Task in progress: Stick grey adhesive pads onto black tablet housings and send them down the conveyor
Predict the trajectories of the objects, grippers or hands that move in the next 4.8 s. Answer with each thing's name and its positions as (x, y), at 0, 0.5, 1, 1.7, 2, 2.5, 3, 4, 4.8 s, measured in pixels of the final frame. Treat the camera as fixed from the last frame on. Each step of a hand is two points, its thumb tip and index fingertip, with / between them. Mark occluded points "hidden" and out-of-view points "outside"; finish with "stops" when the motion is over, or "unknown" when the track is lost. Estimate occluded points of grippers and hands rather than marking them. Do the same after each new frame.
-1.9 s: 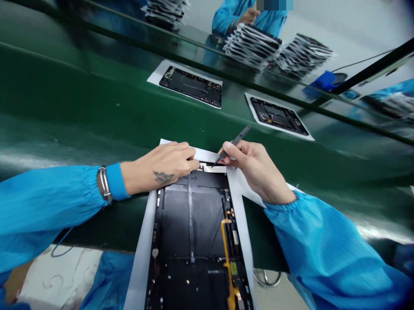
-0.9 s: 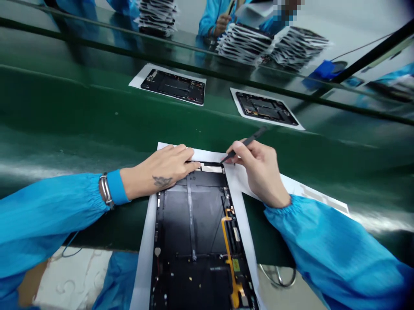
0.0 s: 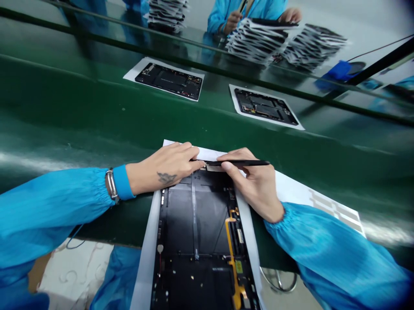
black tweezers: (238, 163) (265, 157) (262, 156) (259, 155) (273, 149) (215, 163) (230, 163) (228, 161) (256, 184)
black tablet housing on white paper: (200, 244) (200, 244) (200, 244) (200, 244) (200, 244) (200, 244) (200, 244) (200, 244) (192, 216)
left hand: (194, 165)/(197, 166) (193, 166)/(205, 166) (191, 166)/(211, 167) (191, 166)/(209, 165) (207, 164)/(221, 163) (190, 165)/(191, 167) (191, 166)/(192, 169) (191, 163)/(198, 165) (187, 141)/(182, 146)
right hand: (221, 162)/(214, 163) (252, 153)/(246, 160) (248, 151)/(241, 160) (251, 147)/(245, 156) (260, 148)/(250, 149) (209, 163)/(209, 169) (228, 165)/(223, 170) (211, 160)/(205, 166) (251, 172)/(232, 173)

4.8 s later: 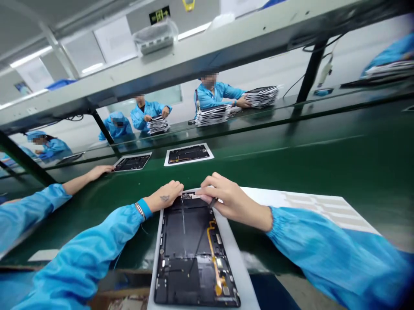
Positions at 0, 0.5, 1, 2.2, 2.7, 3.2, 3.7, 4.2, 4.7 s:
black tweezers: (213, 202) (246, 208) (231, 232) (282, 150) (357, 204) (355, 207) (344, 206) (382, 187) (247, 175)
black tablet housing on white paper: (192, 245) (217, 134) (207, 145) stops
black tablet housing on white paper: (188, 154) (188, 154) (186, 152) (176, 210) (186, 231) (186, 231) (186, 231) (186, 231) (192, 233)
grey adhesive pad: hidden hidden hidden hidden hidden hidden hidden (318, 191) (222, 192)
left hand: (180, 191)/(179, 195) (195, 124)/(192, 126) (178, 142)/(172, 140) (187, 261)/(187, 225) (261, 255)/(270, 231) (312, 254)/(325, 235) (315, 255)/(328, 238) (307, 248)/(321, 225) (183, 196)/(188, 195)
right hand: (203, 196)/(199, 200) (216, 242)/(214, 232) (210, 233)/(214, 230) (296, 132)/(267, 149) (340, 197)/(332, 205) (331, 204)/(330, 215) (324, 202)/(332, 217) (366, 184)/(361, 192) (234, 173)/(237, 179)

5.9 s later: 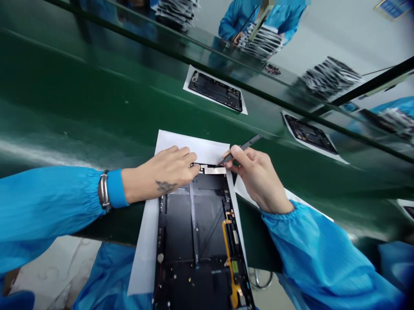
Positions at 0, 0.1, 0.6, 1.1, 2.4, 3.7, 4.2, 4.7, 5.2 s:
black tweezers: (239, 150) (240, 150) (239, 150) (238, 151) (232, 168) (254, 160) (252, 161) (258, 151) (215, 167)
left hand: (190, 171)/(189, 172) (191, 171)/(189, 171) (190, 171)/(190, 171) (191, 170)/(190, 171) (191, 171)/(193, 167) (189, 173)/(201, 168) (189, 173)/(201, 168) (202, 172)/(217, 170) (193, 173)/(194, 172)
right hand: (230, 145)/(231, 165) (230, 145)/(231, 165) (229, 145)/(230, 165) (228, 146)/(228, 164) (216, 166)/(209, 168) (243, 156)/(236, 170) (239, 157)/(232, 167) (247, 147)/(237, 150) (211, 169)/(207, 173)

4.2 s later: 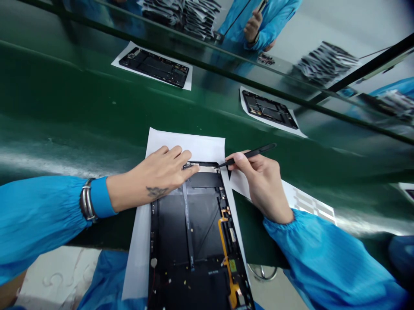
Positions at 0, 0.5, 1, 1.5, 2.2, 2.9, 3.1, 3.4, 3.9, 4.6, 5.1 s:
black tweezers: (246, 156) (252, 145) (209, 164) (199, 168) (231, 182) (210, 166) (222, 165) (220, 177) (233, 170) (240, 192) (256, 256)
black tablet housing on white paper: (193, 246) (193, 246) (193, 246) (193, 246) (193, 246) (193, 246) (193, 246) (193, 246) (193, 241) (191, 212) (196, 116)
left hand: (183, 172)/(195, 166) (196, 170)/(212, 168) (187, 173)/(189, 171) (183, 173)/(185, 173) (186, 176)/(188, 172) (187, 175)/(187, 172) (186, 175)/(186, 174) (185, 174)/(184, 173) (179, 162)/(188, 151) (180, 133)/(175, 136) (163, 77)/(148, 81)
right hand: (233, 153)/(227, 163) (240, 142)/(231, 146) (206, 167)/(201, 171) (204, 167)/(204, 174) (222, 177)/(206, 175) (203, 166)/(199, 172) (215, 165)/(211, 172) (209, 169)/(195, 171) (223, 162)/(213, 168) (239, 179)/(227, 187) (248, 225)/(228, 226)

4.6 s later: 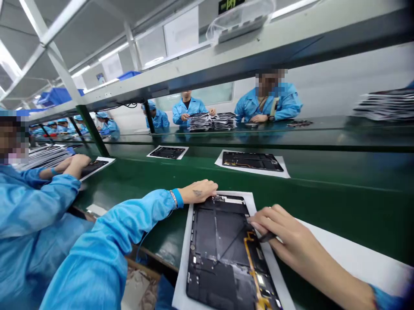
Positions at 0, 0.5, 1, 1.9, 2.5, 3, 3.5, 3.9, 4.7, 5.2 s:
black tweezers: (267, 237) (276, 288) (268, 277) (246, 265) outside outside outside outside outside outside
black tablet housing on white paper: (225, 251) (212, 178) (190, 151) (159, 159) stops
black tablet housing on white paper: (252, 161) (252, 161) (252, 161) (231, 155) (202, 194) (208, 255) (208, 255) (208, 255) (208, 255) (227, 270)
left hand: (216, 191)/(214, 193) (201, 162)/(194, 164) (180, 144)/(176, 141) (216, 149)/(211, 146) (209, 235)/(212, 207) outside outside outside outside (228, 194)/(227, 199)
right hand: (261, 223)/(252, 231) (258, 250)/(246, 253) (253, 251)/(244, 259) (238, 252)/(227, 239) outside/(397, 181) outside outside outside outside outside

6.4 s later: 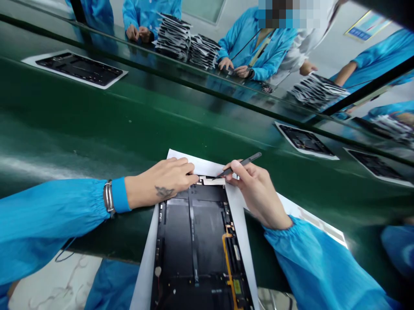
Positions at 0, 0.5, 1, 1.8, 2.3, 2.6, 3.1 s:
black tweezers: (237, 165) (239, 167) (239, 167) (240, 167) (236, 178) (229, 180) (230, 182)
right hand: (230, 161)/(228, 175) (231, 162)/(228, 175) (230, 162)/(227, 175) (226, 164)/(223, 179) (224, 174)/(216, 179) (219, 177)/(210, 179) (219, 180)/(211, 181)

